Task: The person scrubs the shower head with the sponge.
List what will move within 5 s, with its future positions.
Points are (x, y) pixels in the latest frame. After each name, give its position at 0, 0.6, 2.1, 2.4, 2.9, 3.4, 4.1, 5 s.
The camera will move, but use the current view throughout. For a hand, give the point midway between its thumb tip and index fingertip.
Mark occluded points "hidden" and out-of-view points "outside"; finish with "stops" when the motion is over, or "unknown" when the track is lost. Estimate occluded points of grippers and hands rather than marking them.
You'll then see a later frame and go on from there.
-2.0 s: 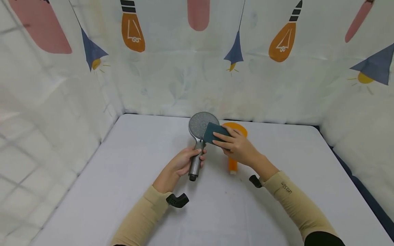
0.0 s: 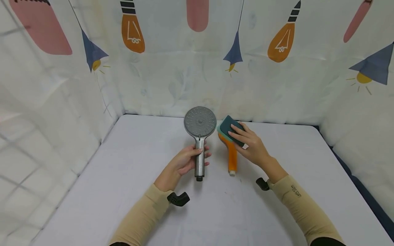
gray metal shower head: (200, 133) (200, 134) (181, 133) (182, 132) (188, 134) (183, 134) stops
green sponge with dark scouring pad: (231, 131) (235, 133) (237, 136) (234, 138) (217, 146) (215, 153) (215, 152) (213, 149)
left hand: (199, 147) (202, 147) (185, 135) (179, 134) (186, 134) (182, 135) stops
right hand: (226, 140) (230, 141) (232, 143) (228, 146) (212, 155) (210, 164) (211, 163) (206, 160)

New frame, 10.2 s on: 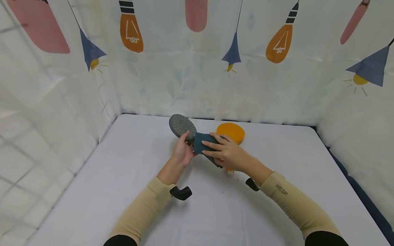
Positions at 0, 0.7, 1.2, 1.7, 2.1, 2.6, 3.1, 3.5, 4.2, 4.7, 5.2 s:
gray metal shower head: (186, 130) (180, 130) (175, 129) (172, 127) (175, 127) (182, 128) (177, 127) (178, 127) (180, 130) (178, 129) (177, 130)
green sponge with dark scouring pad: (207, 144) (209, 153) (211, 152) (214, 144) (212, 146) (207, 144) (202, 144) (211, 147) (205, 143) (211, 151) (215, 154)
left hand: (182, 132) (172, 128) (166, 126) (165, 123) (169, 125) (175, 128) (174, 127) (170, 126) (178, 129) (173, 130) (171, 130)
right hand: (203, 158) (206, 165) (207, 162) (209, 144) (206, 147) (202, 154) (197, 156) (207, 159) (200, 155) (208, 163) (212, 166)

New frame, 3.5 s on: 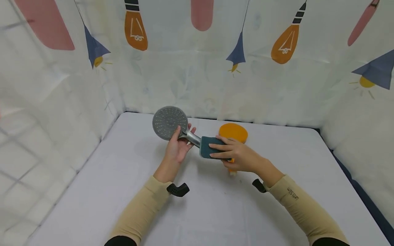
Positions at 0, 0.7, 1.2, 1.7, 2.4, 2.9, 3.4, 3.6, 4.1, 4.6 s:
gray metal shower head: (181, 126) (184, 129) (181, 129) (180, 129) (181, 132) (187, 135) (191, 135) (187, 134) stops
green sponge with dark scouring pad: (214, 148) (208, 143) (215, 151) (218, 154) (212, 152) (211, 149) (211, 151) (213, 158) (211, 167) (210, 159)
left hand: (174, 125) (181, 128) (176, 129) (174, 130) (178, 132) (185, 136) (188, 137) (184, 135) stops
right hand: (210, 159) (204, 155) (211, 163) (215, 167) (208, 162) (205, 160) (207, 163) (209, 167) (206, 177) (203, 167)

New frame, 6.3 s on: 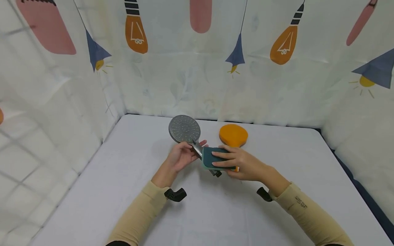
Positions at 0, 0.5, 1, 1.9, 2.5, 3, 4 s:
green sponge with dark scouring pad: (217, 159) (219, 157) (227, 148) (230, 144) (230, 144) (229, 143) (213, 155)
left hand: (187, 142) (189, 139) (185, 136) (190, 138) (183, 132) (184, 134) (181, 132)
right hand: (214, 169) (216, 166) (224, 156) (227, 153) (226, 152) (225, 151) (210, 166)

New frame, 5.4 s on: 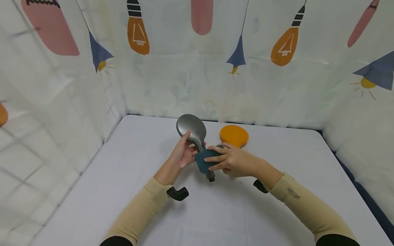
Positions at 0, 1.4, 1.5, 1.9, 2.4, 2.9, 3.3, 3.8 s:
gray metal shower head: (196, 136) (198, 138) (197, 138) (201, 138) (199, 135) (195, 134) (188, 132) (190, 129)
green sponge with dark scouring pad: (209, 159) (211, 166) (211, 173) (214, 161) (210, 151) (209, 155) (207, 158) (205, 146)
left hand: (187, 136) (189, 139) (189, 138) (191, 138) (190, 137) (186, 134) (180, 131) (186, 135)
right hand: (210, 169) (210, 177) (212, 182) (213, 173) (209, 165) (207, 168) (205, 169) (201, 159)

